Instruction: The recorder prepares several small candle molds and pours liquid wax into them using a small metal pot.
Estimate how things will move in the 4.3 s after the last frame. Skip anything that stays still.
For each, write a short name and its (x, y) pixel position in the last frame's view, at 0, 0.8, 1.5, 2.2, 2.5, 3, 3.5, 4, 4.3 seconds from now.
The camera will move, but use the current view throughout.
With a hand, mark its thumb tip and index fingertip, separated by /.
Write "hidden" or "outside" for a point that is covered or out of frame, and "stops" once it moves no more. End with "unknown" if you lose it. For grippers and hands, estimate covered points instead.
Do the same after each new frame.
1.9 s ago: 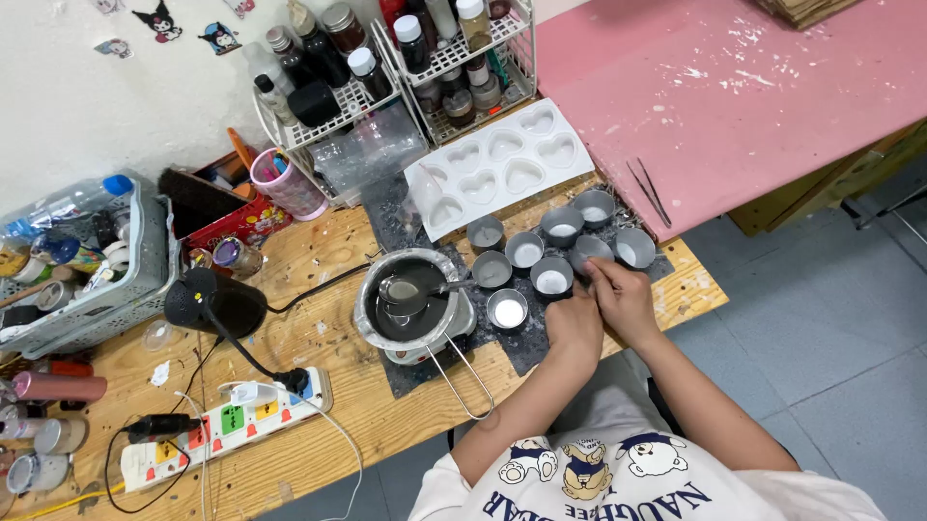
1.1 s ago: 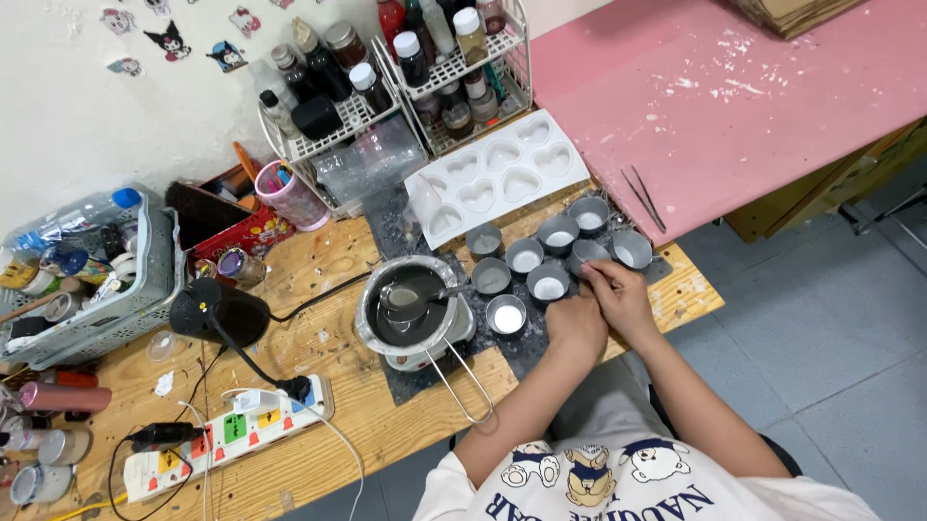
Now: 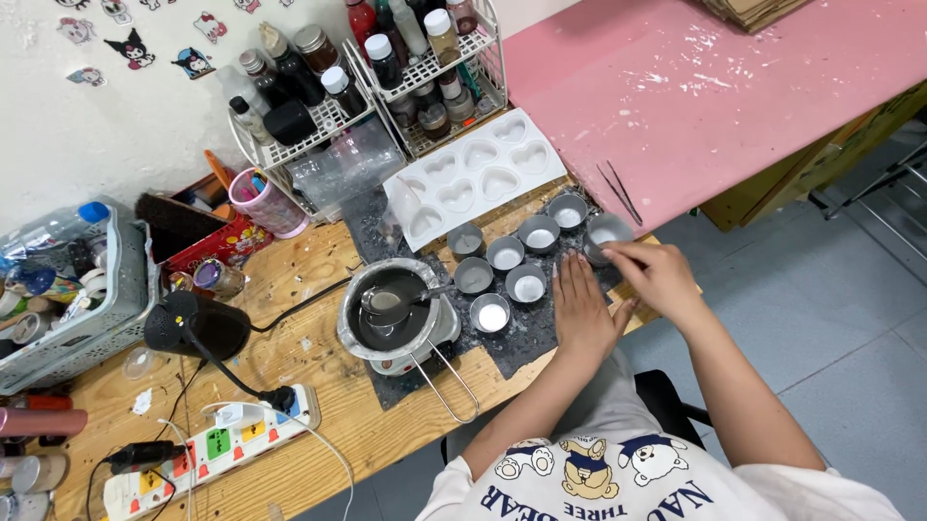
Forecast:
small metal cup mold: (607, 236) (609, 235) (615, 238) (651, 224) (660, 222) (596, 248) (561, 260) (524, 273) (526, 263)
small metal cup mold: (598, 252) (599, 245) (604, 244) (638, 233) (646, 231) (584, 261) hidden hidden hidden
left hand: (633, 300)/(578, 257) (626, 303)/(579, 256) (621, 301)/(587, 256) (636, 296)/(607, 252) (638, 295)/(610, 253) (635, 304)/(617, 258) (622, 339)/(602, 293) (637, 339)/(580, 279) (647, 338)/(574, 279)
right hand: (610, 256)/(611, 245) (608, 249)/(606, 244) (608, 254)/(605, 250) (675, 236)/(662, 257) (689, 230)/(672, 246) (610, 264)/(601, 267) (535, 317)/(540, 298) (541, 300)/(539, 287) (540, 287)/(540, 275)

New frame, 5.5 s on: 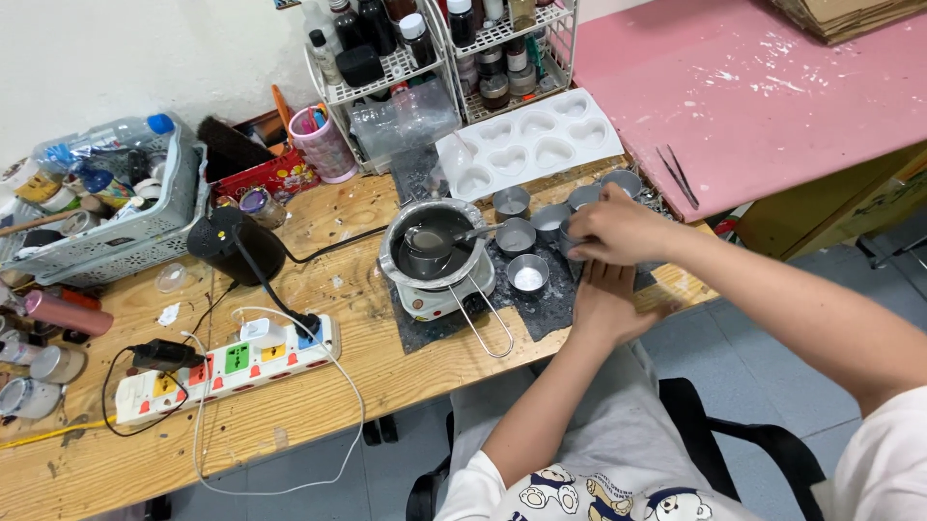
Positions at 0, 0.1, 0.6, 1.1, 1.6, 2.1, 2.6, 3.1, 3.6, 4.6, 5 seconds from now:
small metal cup mold: (575, 236) (575, 232) (570, 94) (584, 188) (588, 194) (585, 201) (587, 189) (633, 125) (685, 175) (684, 239) (686, 240)
small metal cup mold: (585, 198) (585, 198) (585, 198) (585, 198) (584, 199) (583, 200) (582, 200) (617, 143) (667, 183) (659, 243) (657, 243)
left hand: (679, 309)/(621, 243) (672, 308)/(618, 242) (659, 288)/(625, 247) (634, 269)/(590, 234) (642, 269)/(582, 234) (642, 269)/(581, 235) (640, 269)/(581, 237) (643, 261)/(597, 222) (637, 241)/(600, 211) (640, 248)/(610, 213) (637, 252)/(634, 220)
right hand: (573, 260)/(586, 250) (577, 254)/(586, 244) (564, 130)/(590, 112) (591, 216)/(594, 200) (585, 221)/(590, 211) (583, 222)/(592, 218) (591, 184)/(595, 182) (648, 120)/(639, 122) (680, 188)/(684, 180) (659, 243)/(692, 225) (658, 245)/(695, 225)

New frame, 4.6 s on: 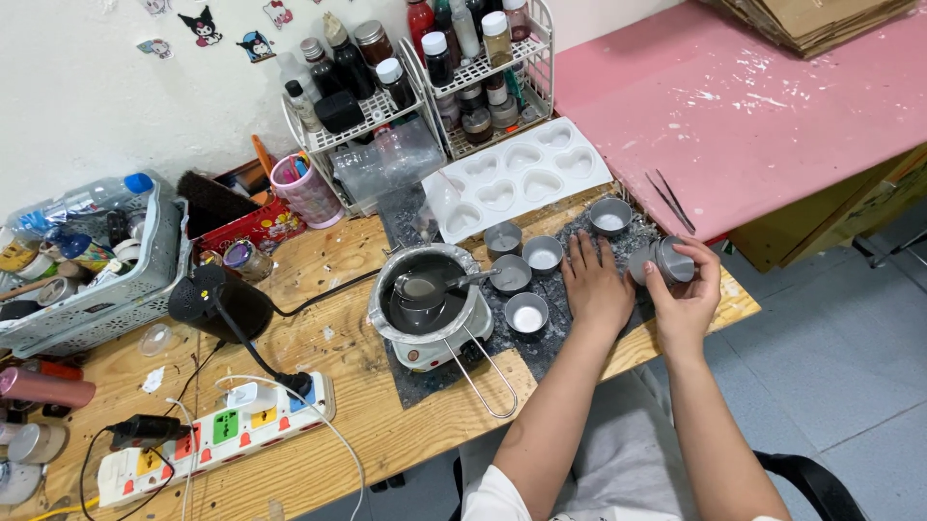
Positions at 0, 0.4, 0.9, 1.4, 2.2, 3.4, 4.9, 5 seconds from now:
small metal cup mold: (672, 259) (674, 260) (645, 261) (543, 248) (540, 210) (539, 247) stops
small metal cup mold: (647, 266) (645, 266) (614, 261) hidden hidden hidden hidden hidden
left hand: (630, 270)/(597, 236) (627, 274)/(621, 241) (625, 293)/(598, 247) (628, 284)/(608, 254) (630, 294)/(600, 254) (639, 280)/(595, 240) (622, 263)/(593, 229) (621, 262)/(591, 230)
right hand: (647, 266)/(678, 247) (647, 268)/(682, 247) (619, 273)/(673, 226) (531, 269)/(525, 223) (530, 239)/(533, 192) (589, 238)/(603, 222) (598, 219)/(605, 223) (601, 215)/(610, 220)

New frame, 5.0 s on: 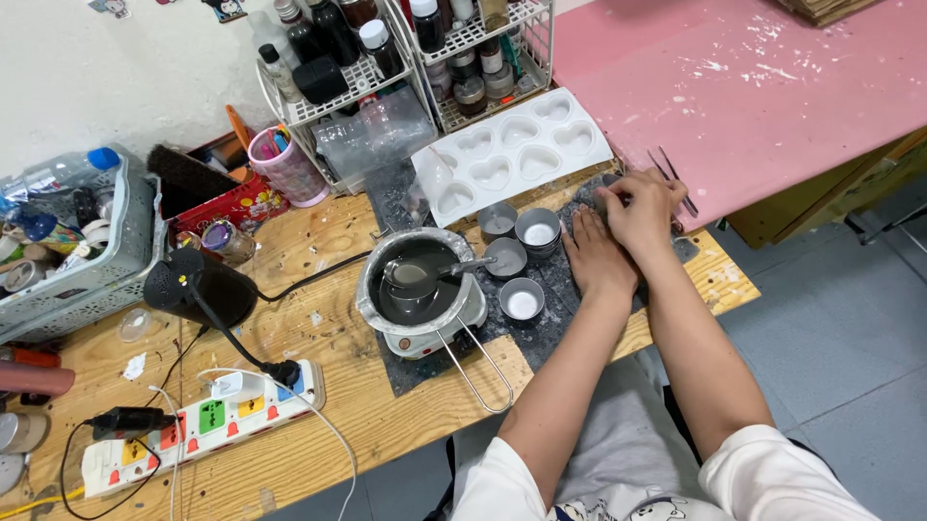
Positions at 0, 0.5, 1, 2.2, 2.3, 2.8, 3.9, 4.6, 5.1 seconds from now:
small metal cup mold: (616, 192) (637, 155) (589, 177) (541, 222) stops
small clear zip bag: (429, 181) (429, 181) (429, 181) (429, 181) (429, 181) (479, 95) (666, 242) (619, 347) (630, 357)
left hand: (622, 242)/(592, 208) (636, 237)/(596, 207) (636, 245)/(616, 210) (643, 249)/(623, 212) (642, 247)/(625, 209) (651, 255)/(644, 217) (690, 267)/(667, 206) (617, 354)/(618, 355) (622, 346)/(622, 365)
right hand: (603, 192)/(612, 198) (651, 149)/(648, 158) (596, 177)/(595, 177) (458, 197)/(448, 167) (446, 194)/(437, 173) (512, 88)/(506, 72) (682, 240)/(670, 251) (613, 359)/(626, 363) (633, 359)/(640, 366)

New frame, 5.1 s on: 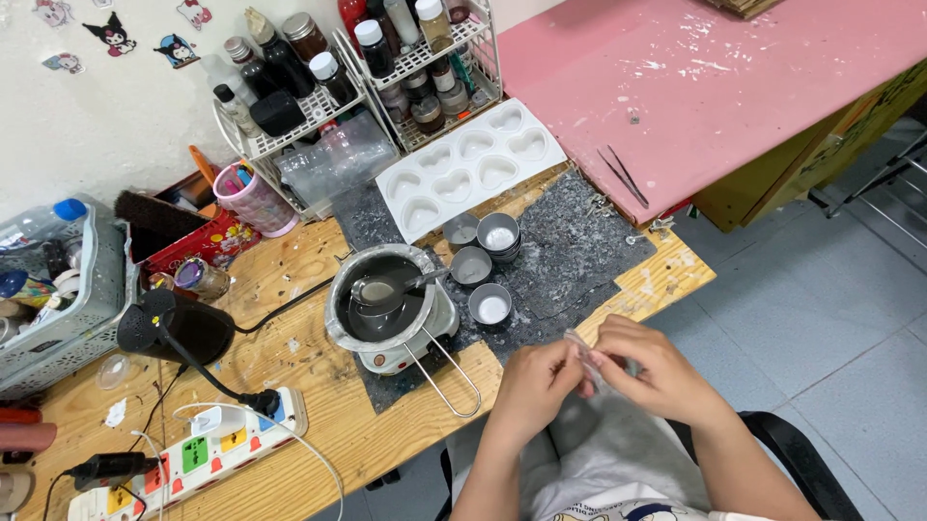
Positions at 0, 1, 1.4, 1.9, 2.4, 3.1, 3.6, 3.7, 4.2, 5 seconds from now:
small clear zip bag: (587, 362) (571, 323) (568, 325) (578, 321) (591, 303) (595, 302) (601, 270) (603, 234) (364, 181) (396, 214)
left hand: (580, 352)/(584, 370) (575, 330)/(565, 320) (582, 330)/(574, 318) (565, 311)/(555, 288) (579, 295)/(567, 275) (579, 287)/(568, 272) (560, 263)/(570, 255) (554, 270)/(555, 252) (604, 292)/(601, 283) (608, 239)/(592, 210)
right hand: (591, 363)/(600, 369) (567, 248)/(571, 242) (593, 314)/(581, 296) (594, 314)/(588, 299) (602, 296)/(601, 286) (600, 287)/(598, 277) (624, 241)/(619, 240) (626, 208)/(621, 213) (376, 163)/(376, 162) (622, 174)/(615, 161)

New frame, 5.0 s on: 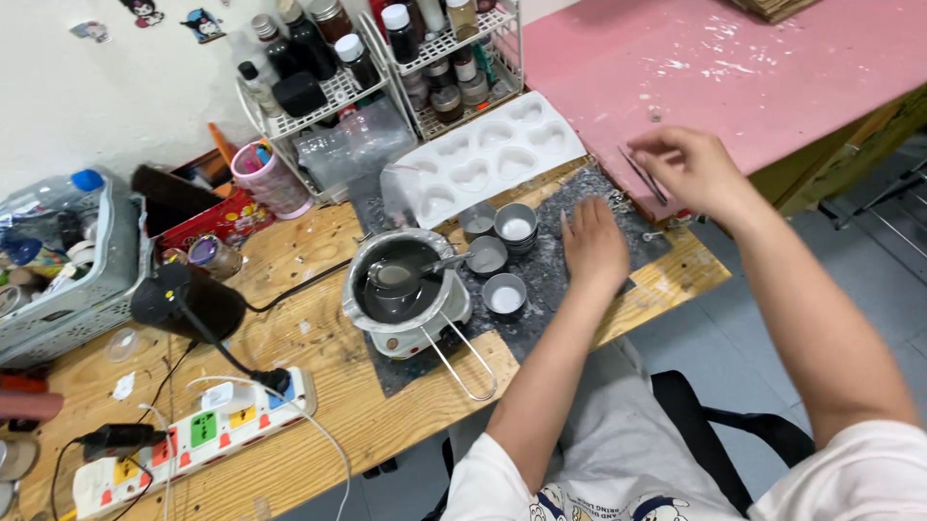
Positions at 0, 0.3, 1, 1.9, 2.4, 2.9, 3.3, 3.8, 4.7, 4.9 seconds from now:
dark wax-speckled mat: (550, 269) (550, 269) (550, 269) (550, 269) (550, 269) (550, 269) (550, 269) (618, 267) (602, 278) (606, 262)
left hand: (616, 229)/(601, 199) (605, 223)/(588, 192) (601, 229)/(583, 199) (614, 234)/(592, 195) (612, 235)/(575, 203) (600, 237)/(565, 201) (603, 238)/(562, 193) (572, 210)/(546, 190) (531, 201)/(536, 186) (544, 196)/(562, 180)
right hand: (634, 162)/(628, 150) (631, 182)/(626, 162) (602, 167)/(603, 162) (619, 179)/(617, 175) (609, 166)/(609, 163) (596, 192)/(606, 167) (595, 195)/(609, 176) (568, 189)/(578, 185) (564, 190)/(557, 195) (629, 165)/(626, 153)

